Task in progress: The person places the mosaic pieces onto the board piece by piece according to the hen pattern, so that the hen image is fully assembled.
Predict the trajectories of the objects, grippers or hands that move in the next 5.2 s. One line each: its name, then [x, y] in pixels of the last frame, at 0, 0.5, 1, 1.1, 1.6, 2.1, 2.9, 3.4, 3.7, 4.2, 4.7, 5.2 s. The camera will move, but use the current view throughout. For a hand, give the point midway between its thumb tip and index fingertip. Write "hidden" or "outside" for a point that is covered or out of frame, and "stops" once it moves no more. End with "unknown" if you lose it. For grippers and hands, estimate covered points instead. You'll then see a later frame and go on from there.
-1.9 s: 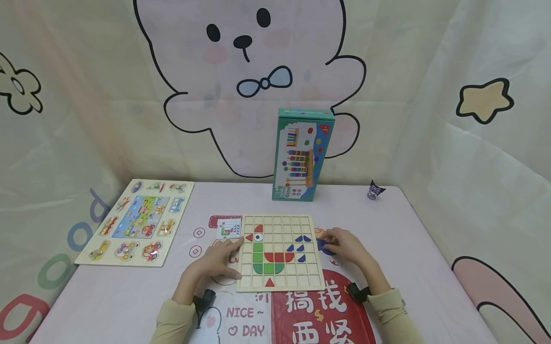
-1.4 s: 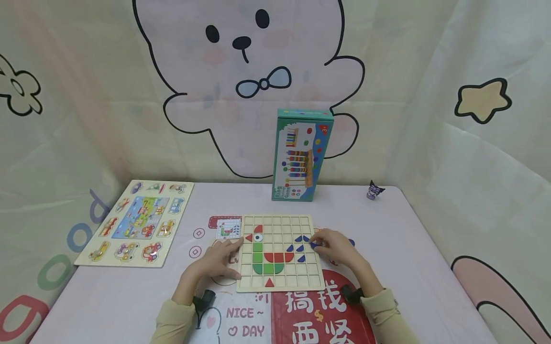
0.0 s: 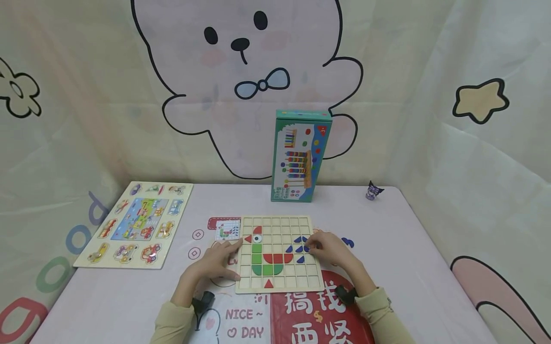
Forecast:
small blue mosaic piece: [345, 240] hidden hidden hidden [347, 241] [346, 240] [345, 240] [335, 244] [327, 248] [318, 253] [310, 256] [308, 258]
right hand: [312, 250] [316, 249] [334, 247] [337, 247] [348, 244] [346, 243] [342, 246] [335, 249] [329, 252] [321, 256] [315, 259] [314, 261]

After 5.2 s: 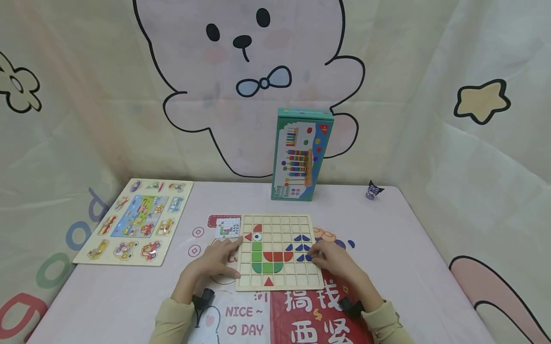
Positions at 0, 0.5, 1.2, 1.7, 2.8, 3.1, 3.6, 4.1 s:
small blue mosaic piece: [351, 244] [351, 244] [352, 244] [352, 244] [357, 245] [357, 246] [347, 249] [330, 253]
right hand: [314, 259] [315, 258] [337, 254] [350, 250] [361, 248] [361, 249] [350, 252] [333, 256]

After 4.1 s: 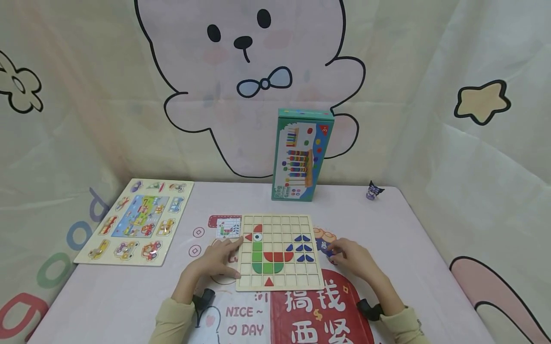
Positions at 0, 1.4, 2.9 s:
small blue mosaic piece: [331, 253] [311, 267] [310, 268]
right hand: [333, 256] [315, 270] [312, 270]

